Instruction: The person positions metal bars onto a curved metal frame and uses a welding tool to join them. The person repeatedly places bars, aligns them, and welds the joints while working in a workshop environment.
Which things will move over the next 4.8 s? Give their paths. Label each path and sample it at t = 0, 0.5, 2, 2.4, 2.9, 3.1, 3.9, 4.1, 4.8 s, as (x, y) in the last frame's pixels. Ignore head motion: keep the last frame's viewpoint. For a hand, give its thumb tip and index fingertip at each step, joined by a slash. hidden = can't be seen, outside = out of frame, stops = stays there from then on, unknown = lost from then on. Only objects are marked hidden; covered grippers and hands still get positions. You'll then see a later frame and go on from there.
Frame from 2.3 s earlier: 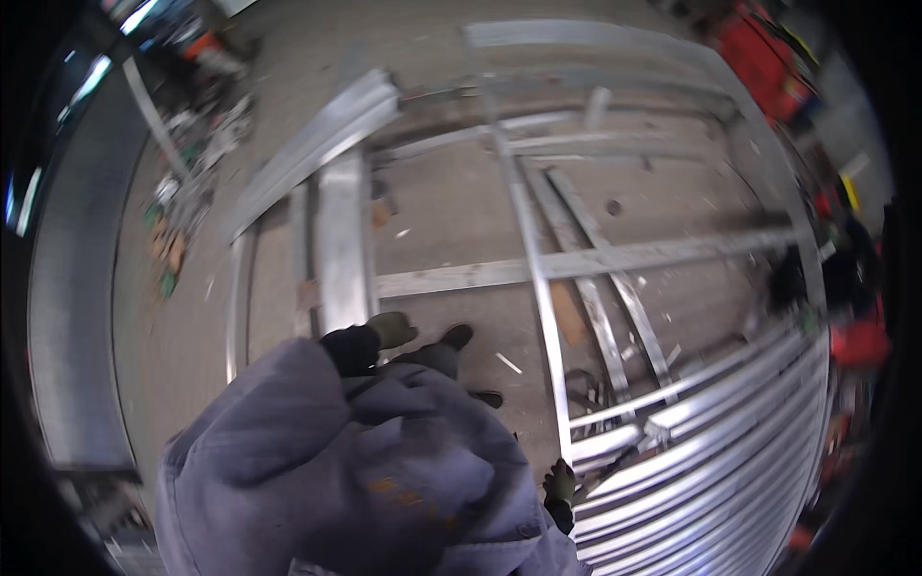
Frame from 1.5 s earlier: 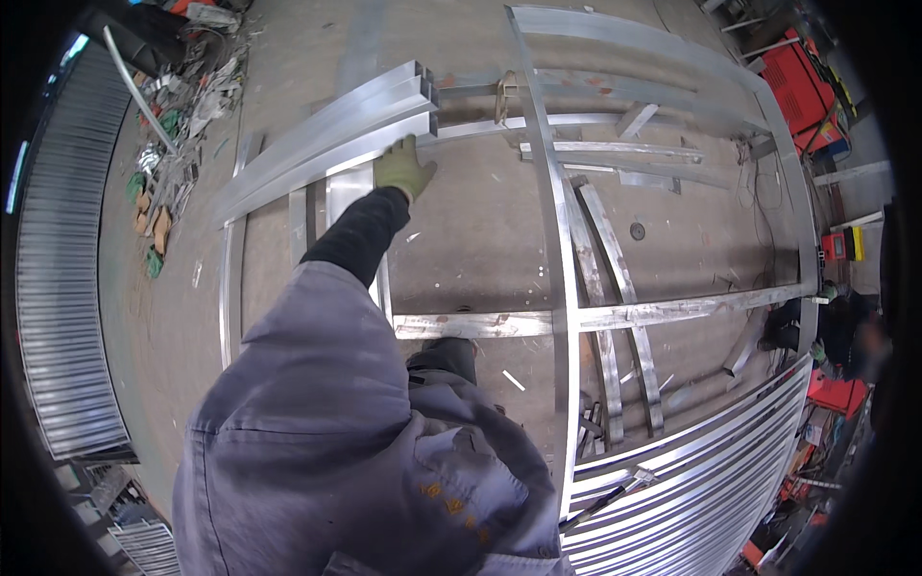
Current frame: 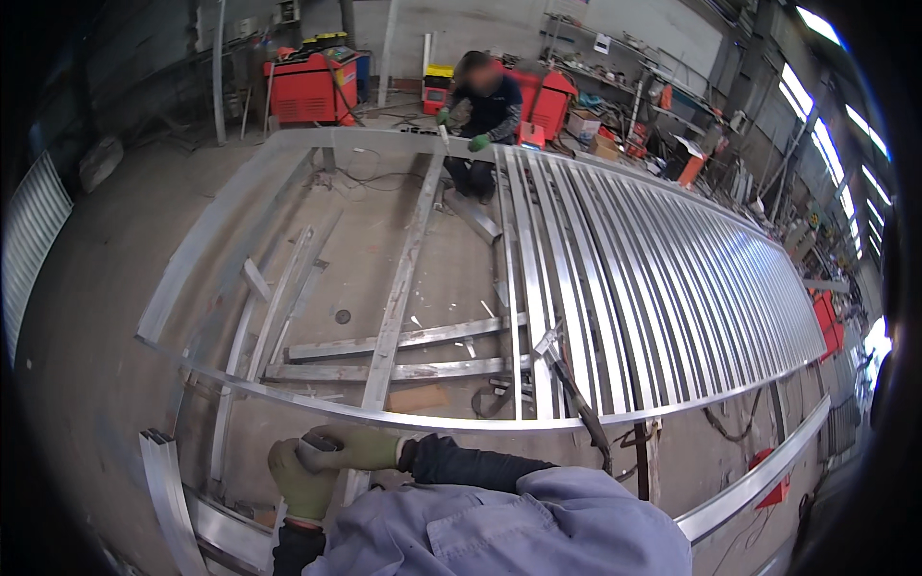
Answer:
wide flat aluminum bar: (314, 526) (349, 487) (384, 435) (427, 434) (435, 423) (431, 404) (343, 398) (347, 386) (443, 295)
left hand: (331, 458)/(300, 447) (318, 512)/(308, 499) (398, 410)/(383, 428) (357, 479)/(353, 485) (308, 534)/(299, 539) (315, 533)/(302, 543) (320, 532)/(321, 518) (325, 519)/(320, 512) (373, 532)/(366, 552)
right hand: (314, 457)/(311, 436) (385, 350)/(392, 342) (390, 443)/(389, 437) (453, 412)/(432, 427) (489, 378)/(470, 389) (489, 362)/(466, 366) (378, 400)/(372, 408) (379, 386)/(373, 392) (434, 298)/(422, 307)

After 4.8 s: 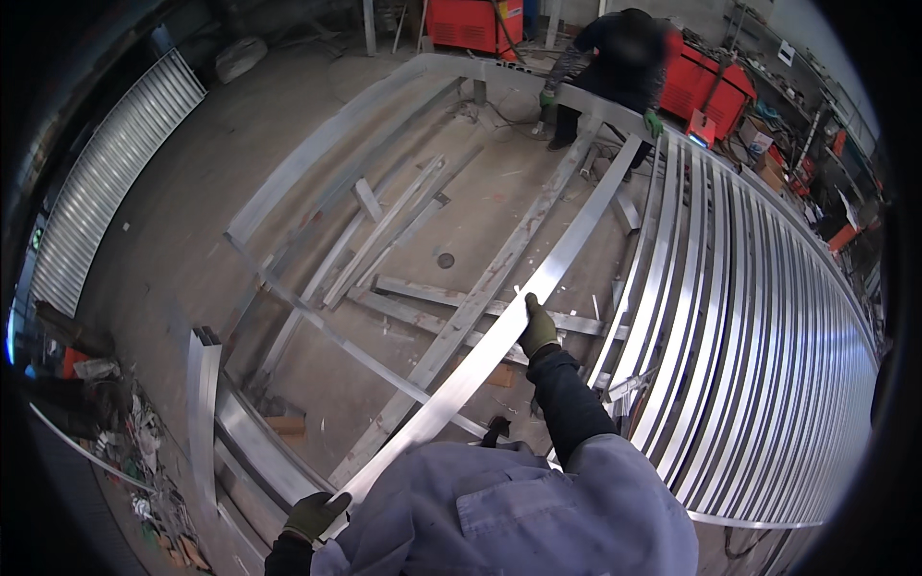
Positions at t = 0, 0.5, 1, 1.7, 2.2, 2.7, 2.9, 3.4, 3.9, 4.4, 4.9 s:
wide flat aluminum bar: (501, 338) (522, 319) (518, 325) (568, 362) (554, 401) (554, 404) (557, 407) (561, 410) (565, 410) stops
left hand: (346, 498)/(335, 506) (379, 485)/(361, 498) (418, 457)/(424, 446) (540, 421)/(530, 426) (526, 444)/(531, 440) (543, 439)/(534, 443) (547, 442)/(530, 442) (546, 445)/(531, 443) stops
right hand: (531, 294)/(515, 297) (558, 261)/(539, 262) (562, 263)/(570, 247) (553, 398)/(556, 402) (568, 406)/(596, 396) (559, 417)/(561, 417) (555, 420)/(559, 417) (555, 422)/(558, 424) (557, 428)/(559, 428) (558, 429)/(559, 428) (564, 444)/(561, 421)

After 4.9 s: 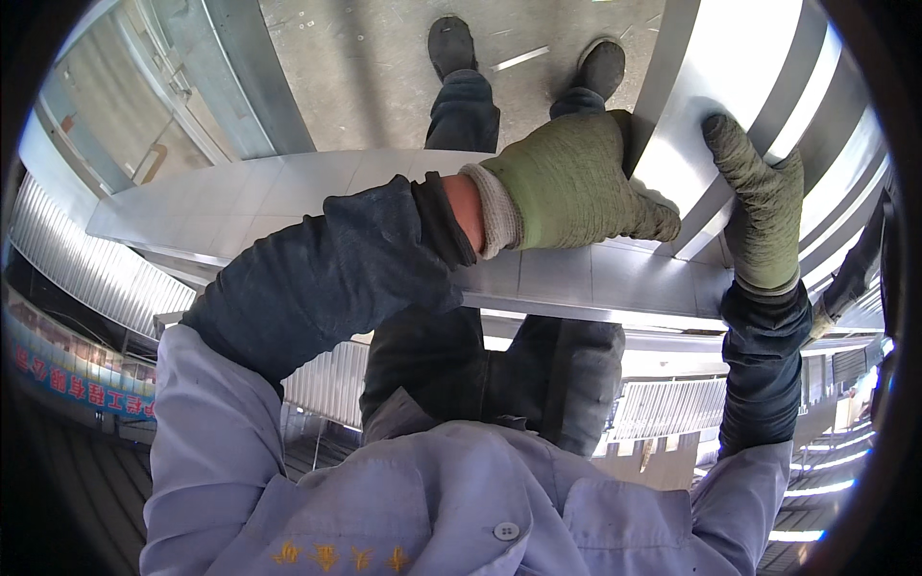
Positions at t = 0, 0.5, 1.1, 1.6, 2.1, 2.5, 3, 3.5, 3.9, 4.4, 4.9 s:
wide flat aluminum bar: (735, 55) (733, 65) (735, 68) (742, 59) (742, 61) (744, 53) (740, 58) (730, 73) (730, 73) (734, 68) (739, 67)
left hand: (672, 241)/(630, 176) (665, 236)/(624, 175) (671, 231)/(620, 170) (689, 230)/(619, 164) (652, 215)/(622, 180) (672, 229)/(626, 183) (664, 233)/(625, 183) (649, 215)/(617, 168) (659, 237)/(612, 163) (659, 224)/(633, 176) (663, 235)/(621, 178)
right hand: (718, 163)/(711, 97) (716, 152)/(704, 112) (723, 173)/(705, 119) (727, 172)/(708, 119) (721, 187)/(715, 119) (721, 187)/(720, 122) (713, 167)/(716, 105) (716, 141)/(713, 108) (718, 142)/(709, 113) (716, 161)/(716, 100) (725, 166)/(729, 104)

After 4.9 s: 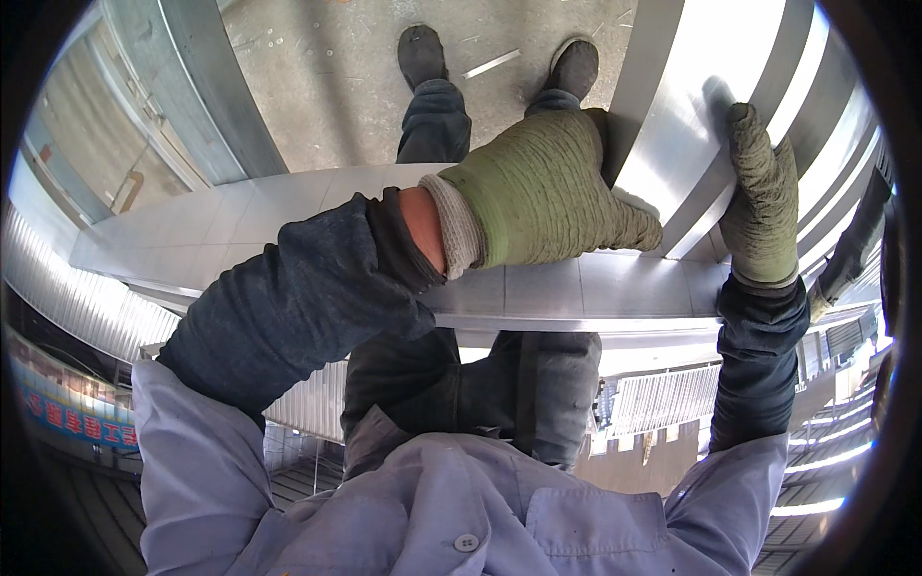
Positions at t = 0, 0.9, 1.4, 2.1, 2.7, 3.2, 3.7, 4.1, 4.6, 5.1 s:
wide flat aluminum bar: (723, 55) (726, 56) (728, 52) (729, 46) (775, 62) hidden hidden hidden hidden hidden
left hand: (651, 237)/(602, 180) (660, 241)/(603, 181) (666, 243)/(604, 177) (673, 242)/(604, 170) (658, 174)/(629, 120) (395, 180)/(360, 160) (396, 165)/(366, 156) (384, 168)/(356, 156) (391, 164)/(363, 158) (390, 162)/(359, 159)
right hand: (709, 158)/(713, 95) (713, 166)/(725, 86) (715, 170)/(722, 89) (712, 162)/(725, 85) (764, 164)/(767, 97) unknown

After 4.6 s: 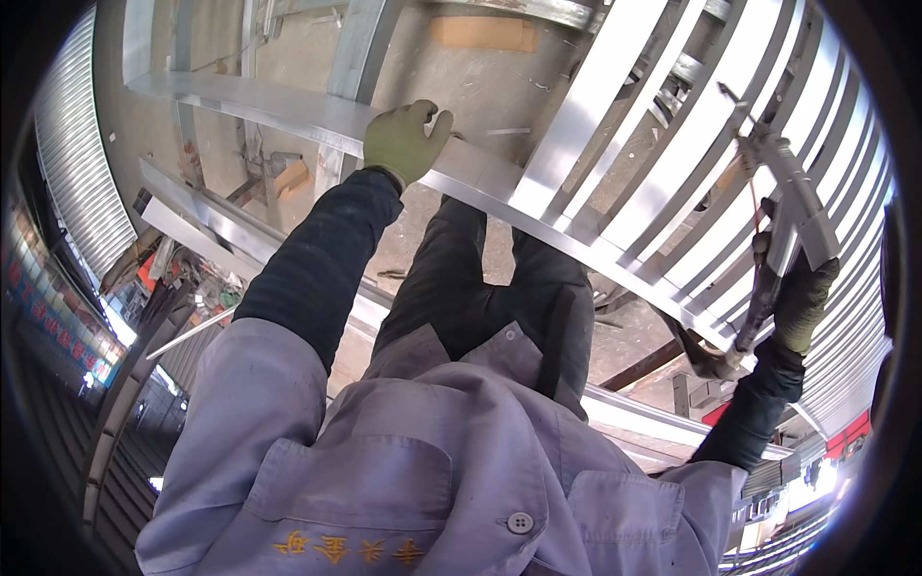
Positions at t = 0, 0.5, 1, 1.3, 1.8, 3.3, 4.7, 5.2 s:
handheld welding gun: (789, 187) (626, 211) (618, 209) (617, 208) (615, 207) (629, 210) (642, 221) (686, 223)
right hand: (835, 260)/(786, 209) (683, 217)/(645, 241) (671, 208)/(641, 236) (662, 210)/(633, 235) (665, 207)/(628, 226) (676, 215)/(637, 242) (682, 232)/(655, 237) (726, 264)/(708, 227)

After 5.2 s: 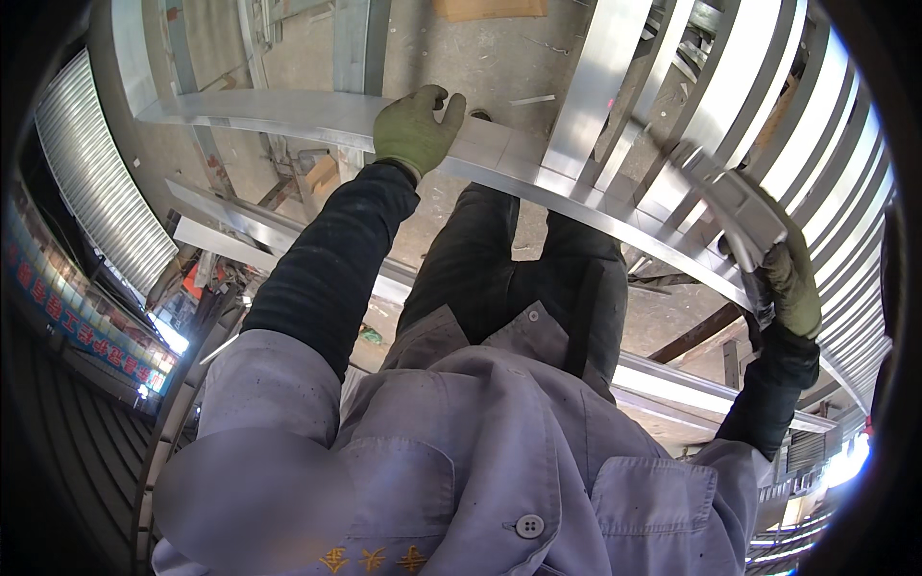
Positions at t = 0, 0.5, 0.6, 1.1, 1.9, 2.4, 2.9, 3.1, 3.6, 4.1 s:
handheld welding gun: (728, 199) (749, 43) (730, 35) (707, 27) (717, 35) stops
bundle of narrow aluminum tubes: (233, 249) (233, 249) (233, 249) (233, 249) (233, 249) (233, 249) (233, 249) (233, 249) (215, 202) (231, 215)
left hand: (461, 100)/(442, 96) (460, 105)/(443, 98) (457, 110)/(443, 104) (468, 102)/(454, 101) (363, 193)/(361, 192) (342, 193)/(346, 190) (264, 194)/(262, 185) (223, 201)/(217, 198) (208, 206)/(193, 200) (225, 205)/(210, 201)
right hand: (772, 246)/(751, 198) (704, 69)/(760, 66) (676, 58)/(738, 52) (654, 56)/(705, 37) (586, 237)/(603, 227) (537, 223)/(560, 210) (583, 228)/(594, 220) (584, 242)/(595, 232) (572, 319)/(580, 304) (540, 304)/(553, 288)

